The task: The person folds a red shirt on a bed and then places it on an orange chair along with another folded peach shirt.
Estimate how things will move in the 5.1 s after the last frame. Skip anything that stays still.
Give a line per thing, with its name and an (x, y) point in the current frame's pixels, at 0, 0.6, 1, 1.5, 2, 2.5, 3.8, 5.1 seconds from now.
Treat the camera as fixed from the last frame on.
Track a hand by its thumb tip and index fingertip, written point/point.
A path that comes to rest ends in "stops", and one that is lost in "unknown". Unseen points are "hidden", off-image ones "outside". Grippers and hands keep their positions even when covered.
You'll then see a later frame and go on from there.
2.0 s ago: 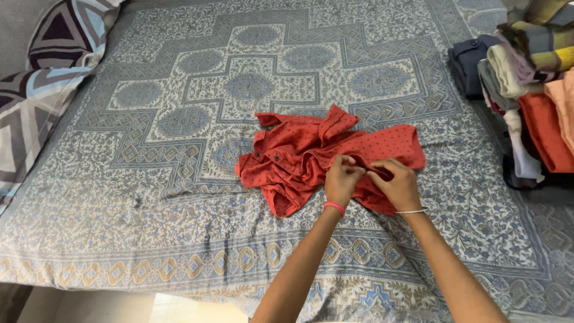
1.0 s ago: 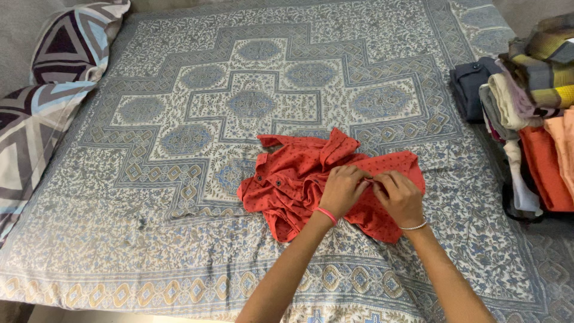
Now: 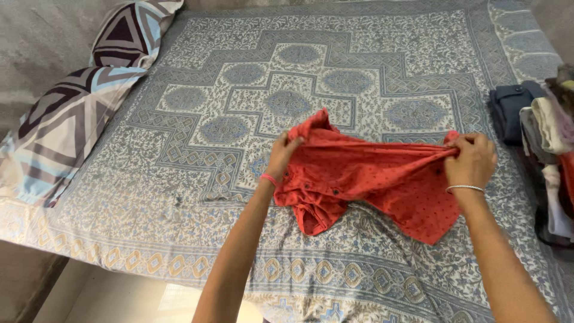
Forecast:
red dotted shirt: (363, 175) (362, 194) (363, 193) (364, 197) (355, 204) (358, 201) stops
left hand: (302, 138)/(300, 136) (345, 218)/(345, 203) (338, 155)/(341, 154) (349, 171)/(328, 145) (331, 176)/(339, 161) (320, 175)/(319, 170) (338, 181)/(337, 172) (343, 183)/(339, 174)
right hand: (452, 153)/(451, 146) (350, 186)/(353, 173) (353, 212)/(347, 204) (366, 158)/(365, 157) (340, 178)/(345, 148) (353, 177)/(344, 166) (345, 179)/(347, 173) (350, 181)/(348, 174)

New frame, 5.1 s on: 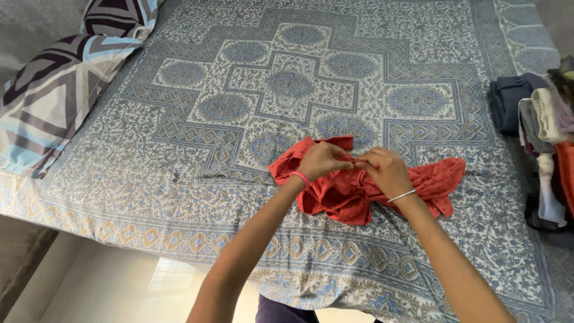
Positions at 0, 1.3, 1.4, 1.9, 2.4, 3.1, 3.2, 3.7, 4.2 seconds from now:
red dotted shirt: (363, 182) (363, 181) (362, 180) (361, 182) (374, 181) (374, 179) (376, 178) (366, 181) (378, 183)
left hand: (352, 166)/(347, 158) (348, 170)/(347, 166) (349, 172)/(348, 167) (338, 157)/(325, 133) (308, 171)/(311, 157) (328, 194)/(325, 179) (324, 173)/(322, 175) (338, 138)/(336, 137) (337, 146)/(339, 142)
right hand: (360, 164)/(358, 157) (355, 169)/(353, 165) (356, 168)/(354, 166) (403, 138)/(405, 133) (350, 214)/(352, 176) (343, 133)/(341, 138) (341, 138)/(341, 138) (359, 144)/(360, 137) (345, 147)/(348, 135)

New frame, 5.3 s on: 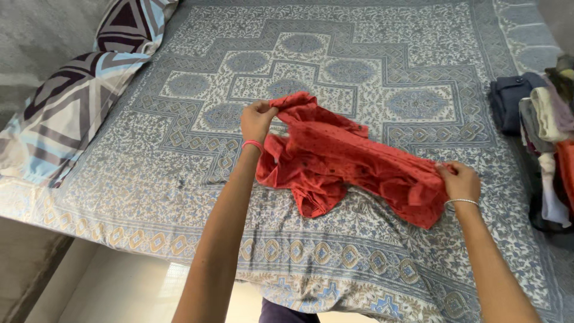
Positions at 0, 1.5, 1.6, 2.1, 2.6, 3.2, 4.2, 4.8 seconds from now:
red dotted shirt: (354, 161) (346, 172) (346, 166) (352, 193) (357, 191) (369, 37) (359, 156) (340, 144)
left hand: (273, 109)/(271, 107) (268, 150)/(269, 143) (265, 146)/(267, 133) (288, 183)/(286, 154) (299, 185)/(282, 191) (272, 55)/(278, 43) (291, 157)/(284, 143) (293, 155)/(296, 138)
right hand: (437, 167)/(445, 167) (418, 151)/(419, 152) (427, 147)/(425, 148) (404, 196)/(396, 180) (406, 176)/(407, 173) (474, 59)/(469, 52) (334, 116)/(336, 114) (299, 106)/(299, 105)

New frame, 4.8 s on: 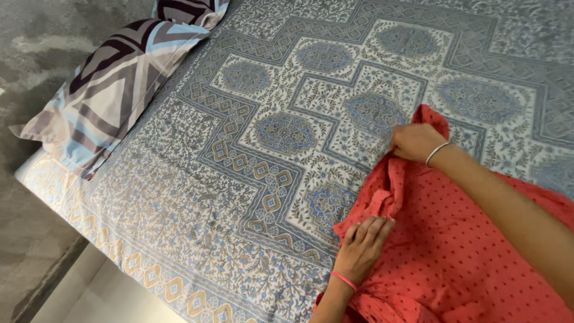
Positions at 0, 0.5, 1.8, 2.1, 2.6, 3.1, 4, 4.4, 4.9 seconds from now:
red dotted shirt: (457, 247) (468, 247) (518, 307) (507, 297) outside (504, 310) (486, 284) (495, 287) (502, 288)
left hand: (375, 239)/(388, 218) (368, 233)/(360, 203) (370, 225)/(362, 209) outside/(416, 301) outside (402, 220)/(394, 200) (393, 163)/(386, 156) (453, 234)/(452, 211) (469, 281)/(466, 250)
right hand: (396, 151)/(397, 149) (428, 112)/(421, 105) (416, 258)/(407, 245) outside outside outside outside outside outside

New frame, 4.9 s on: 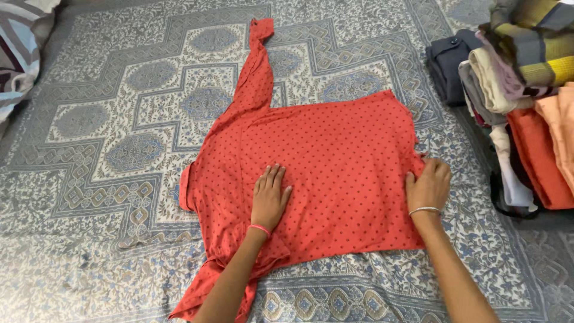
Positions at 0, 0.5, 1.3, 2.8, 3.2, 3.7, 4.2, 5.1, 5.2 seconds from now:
red dotted shirt: (309, 179) (311, 180) (316, 183) (317, 186) (310, 181) (312, 182) (316, 189) (321, 179) (319, 179)
left hand: (290, 187)/(281, 167) (289, 178)/(281, 166) (323, 168)/(314, 152) (335, 135)/(330, 128) (261, 198)/(254, 182) (253, 214)/(243, 196) (253, 210)/(239, 190) (249, 147)/(239, 129) (274, 149)/(269, 129)
right hand: (409, 174)/(426, 161) (422, 153)/(432, 147) (415, 133)/(423, 133) (441, 153)/(438, 151) (424, 204)/(440, 207) (419, 204)/(442, 195) (378, 190)/(398, 168) (393, 128)/(412, 108) (357, 133)/(372, 111)

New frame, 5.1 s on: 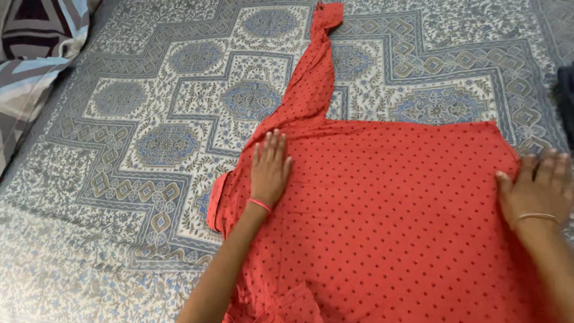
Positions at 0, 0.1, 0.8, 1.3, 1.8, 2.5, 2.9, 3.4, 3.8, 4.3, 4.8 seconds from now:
red dotted shirt: (377, 215) (375, 215) (379, 214) (378, 243) (377, 247) (383, 244) (372, 235) (341, 253) (372, 244) (361, 249) (367, 263)
left hand: (294, 158)/(285, 134) (324, 165)/(322, 140) (328, 131)/(353, 111) (321, 193)/(337, 180) (374, 194)/(380, 172) (349, 214)/(347, 178) (263, 211)/(254, 194) (253, 207)/(249, 190) (258, 160)/(260, 168) (234, 168)/(220, 156) (273, 208)/(287, 214)
right hand: (493, 169)/(527, 145) (438, 166)/(466, 140) (464, 137)/(457, 117) (496, 190)/(494, 187) (415, 191)/(415, 170) (460, 181)/(491, 157) (328, 124)/(343, 113) (323, 205)/(306, 198) (297, 223)/(310, 187) (290, 238)/(303, 194) outside/(254, 313)

